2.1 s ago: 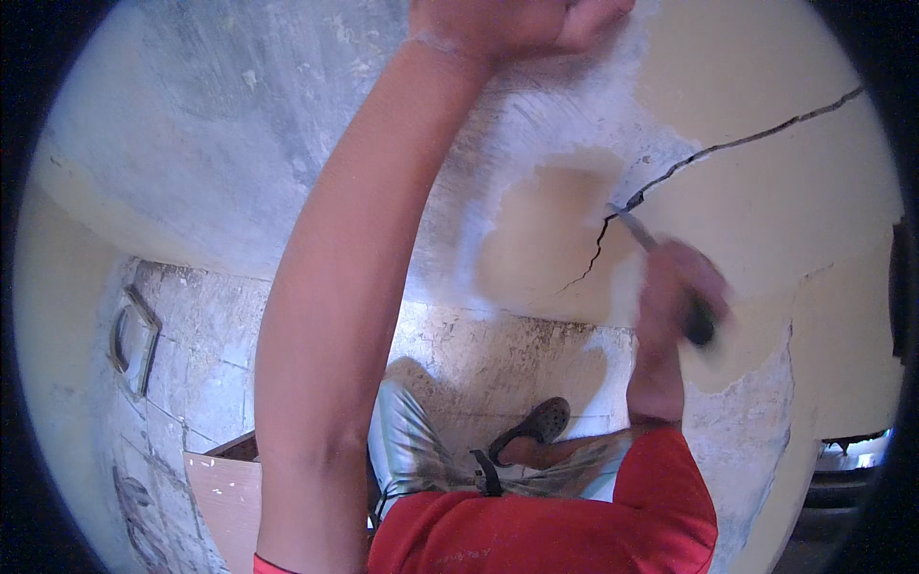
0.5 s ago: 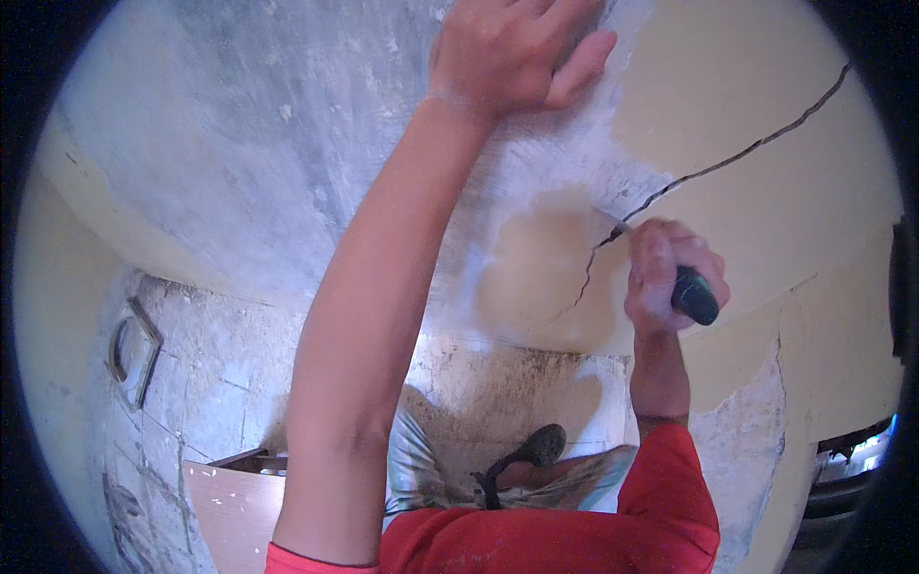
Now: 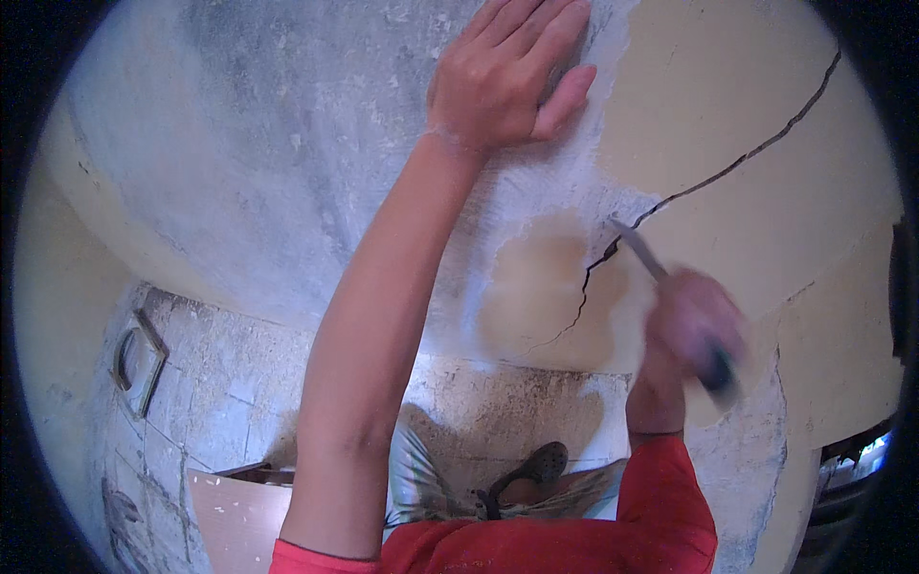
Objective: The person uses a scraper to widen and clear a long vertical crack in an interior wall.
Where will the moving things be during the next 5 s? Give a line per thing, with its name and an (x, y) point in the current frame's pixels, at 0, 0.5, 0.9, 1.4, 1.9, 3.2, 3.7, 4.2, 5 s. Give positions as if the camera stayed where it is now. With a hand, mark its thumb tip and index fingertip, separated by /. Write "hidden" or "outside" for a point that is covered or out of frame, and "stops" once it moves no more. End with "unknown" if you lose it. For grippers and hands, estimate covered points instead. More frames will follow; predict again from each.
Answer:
scraper with black and green handle: (675, 297) (690, 328) (679, 310) (663, 308) (598, 298) (709, 365) (624, 378) (616, 387) (632, 303)
left hand: (575, 64)/outside (585, 64)/outside (604, 38)/outside (577, 7)/outside (606, 55)/(610, 8) unknown
right hand: (634, 271)/(627, 287) (650, 309)/(649, 323) (633, 285)/(638, 294) (654, 336)/(649, 342) (593, 280)/(596, 288) (726, 377)/(732, 384) (604, 369)/(610, 381) (597, 373)/(604, 384) (614, 287)/(615, 295)

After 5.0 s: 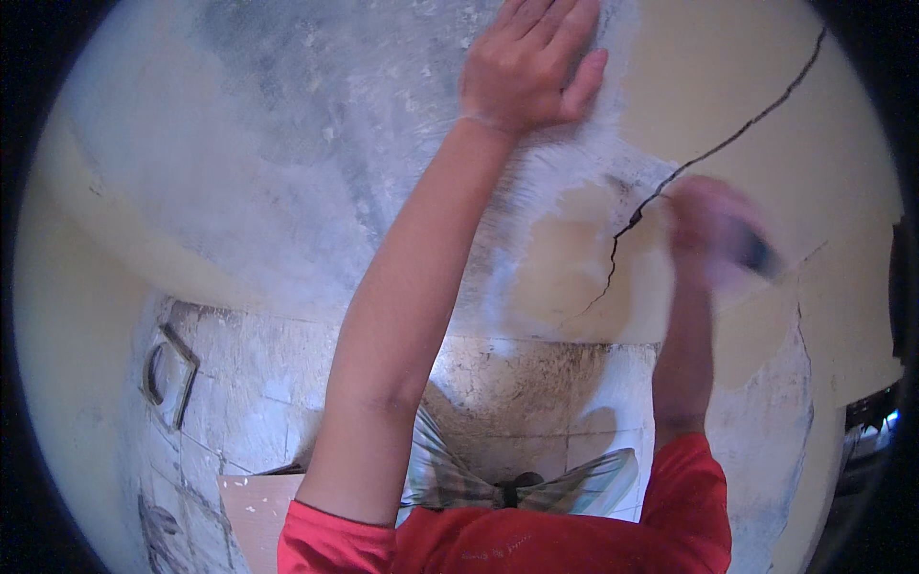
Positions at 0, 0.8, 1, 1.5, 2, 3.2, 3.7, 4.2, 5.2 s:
scraper with black and green handle: (711, 227) (694, 222) (659, 184) (646, 199) (648, 182) (678, 221) (665, 238) (651, 243) (691, 207)
left hand: (591, 51)/outside (596, 39)/outside (589, 31)/outside (603, 40)/outside (593, 22)/outside (588, 35)/outside (594, 40)/outside (601, 28)/outside (611, 20)/outside
right hand: (686, 207)/(688, 220) (664, 225)/(685, 226) (640, 167)/(651, 167) (648, 194)/(653, 202) (631, 158)/(632, 176) (667, 194)/(672, 215) (669, 225)/(656, 232) (644, 226)/(637, 235) (671, 195)/(670, 205)

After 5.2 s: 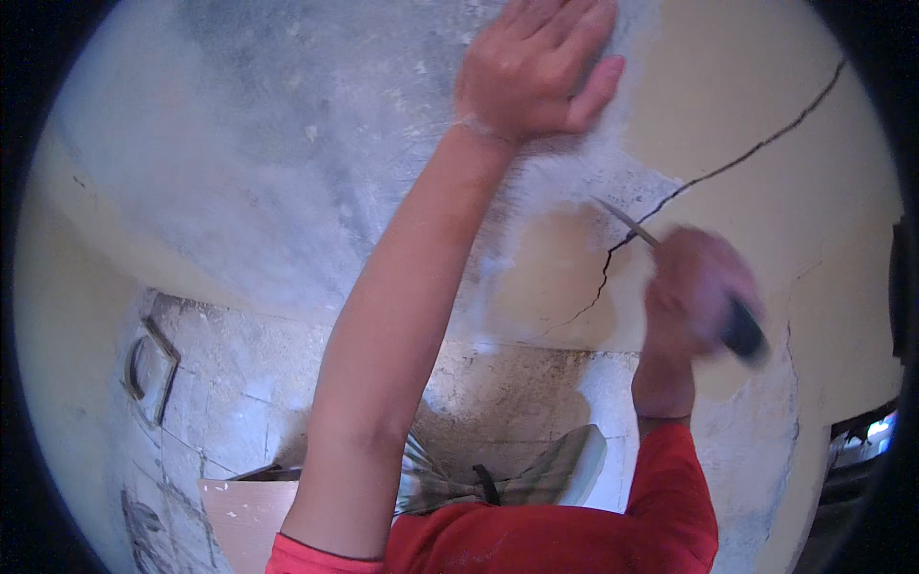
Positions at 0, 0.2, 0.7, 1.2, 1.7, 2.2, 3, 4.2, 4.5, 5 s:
scraper with black and green handle: (684, 270) (650, 271) (643, 278) (651, 262) (645, 273) (659, 263) (645, 264) (654, 285) (680, 289) (660, 295)
right hand: (665, 256)/(663, 264) (654, 274)/(647, 268) (652, 278)/(647, 289) (656, 301)/(660, 283) (620, 342)/(620, 320) (642, 271)/(640, 275) (634, 235)/(631, 251) (613, 240)/(609, 246) (621, 245)/(611, 259) (683, 340)/(651, 343)

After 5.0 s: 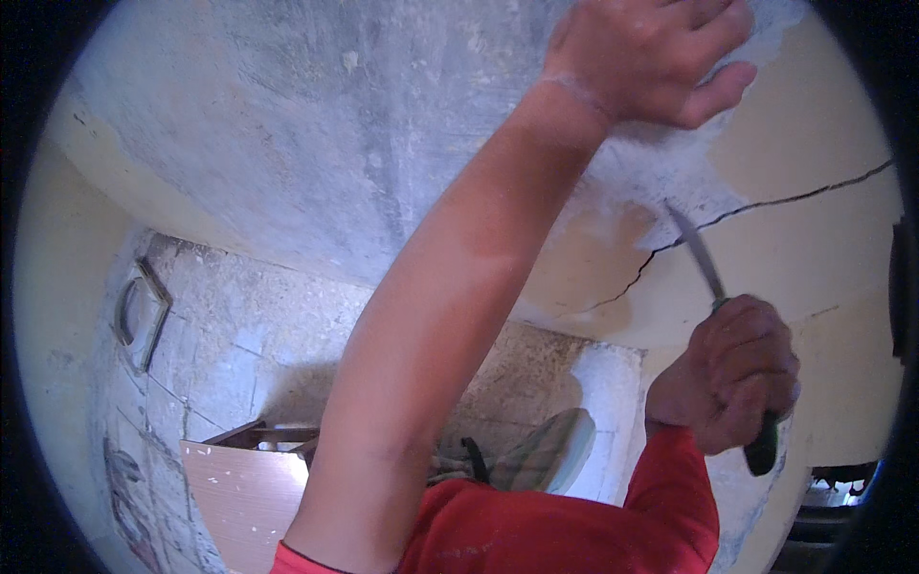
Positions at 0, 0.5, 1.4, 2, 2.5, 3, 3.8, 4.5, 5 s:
scraper with black and green handle: (725, 316) (712, 318) (617, 310) (510, 449) (511, 475) (512, 443) (498, 452) (497, 449) (497, 479)
left hand: (746, 55)/outside (752, 64)/(751, 1) (740, 118)/(753, 43) (701, 72)/(767, 7) (664, 97)/(725, 11) (498, 433)/(490, 426) (504, 475)/(495, 462) (538, 479)/(526, 467) (532, 505)/(516, 492)
right hand: (742, 369)/(705, 363) (698, 267)/(695, 288) (615, 282)/(622, 274) (490, 442)/(502, 447) (499, 473)/(497, 474) (518, 450)/(515, 450) (497, 460)/(501, 451) (486, 446)/(494, 440) (496, 457)/(503, 457)

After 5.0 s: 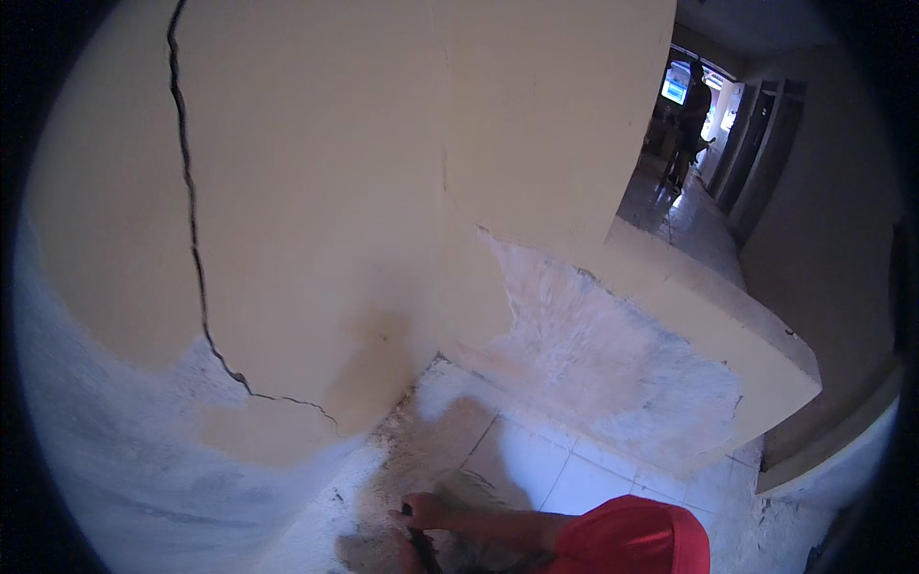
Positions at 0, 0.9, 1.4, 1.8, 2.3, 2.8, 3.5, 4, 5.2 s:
scraper with black and green handle: (412, 525) (375, 562) outside outside outside outside outside outside outside
left hand: (444, 508)/(431, 515) outside (494, 569)/outside (532, 535)/(490, 571) (541, 566)/outside outside outside outside outside
right hand: (392, 518)/(404, 510) (532, 508)/(557, 490) (563, 554)/(578, 536) (588, 514)/(595, 501) (602, 539)/(605, 525) (579, 573)/(589, 555) outside outside (893, 325)/(869, 293)

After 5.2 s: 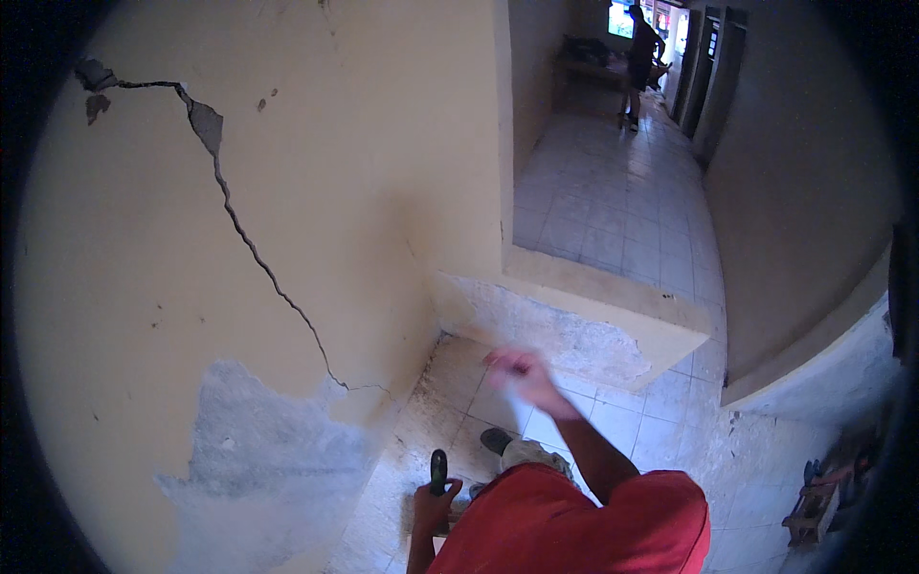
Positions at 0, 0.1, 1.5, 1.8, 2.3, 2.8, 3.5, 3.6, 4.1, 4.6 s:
scraper with black and green handle: (438, 484) (441, 474) (484, 436) (501, 401) (521, 359) (470, 463) (439, 538) (446, 533) (445, 476) (370, 475)
left hand: (463, 483)/(455, 482) (467, 475)/(460, 473) (502, 441)/(487, 442) (517, 407)/(501, 418) (537, 367)/(522, 364) (486, 473)/(479, 459) (443, 553)/(428, 547) (447, 550)/(434, 543) (452, 497)/(442, 498) (377, 493)/(380, 504)
right hand: (493, 375)/(490, 365) (458, 446)/(456, 420) (480, 409)/(487, 403) (509, 337)/(509, 320) (608, 212)/(614, 194) (479, 431)/(470, 433) (461, 515)/(473, 519) (471, 517)/(487, 515) (462, 432)/(458, 434) (363, 436)/(368, 437)

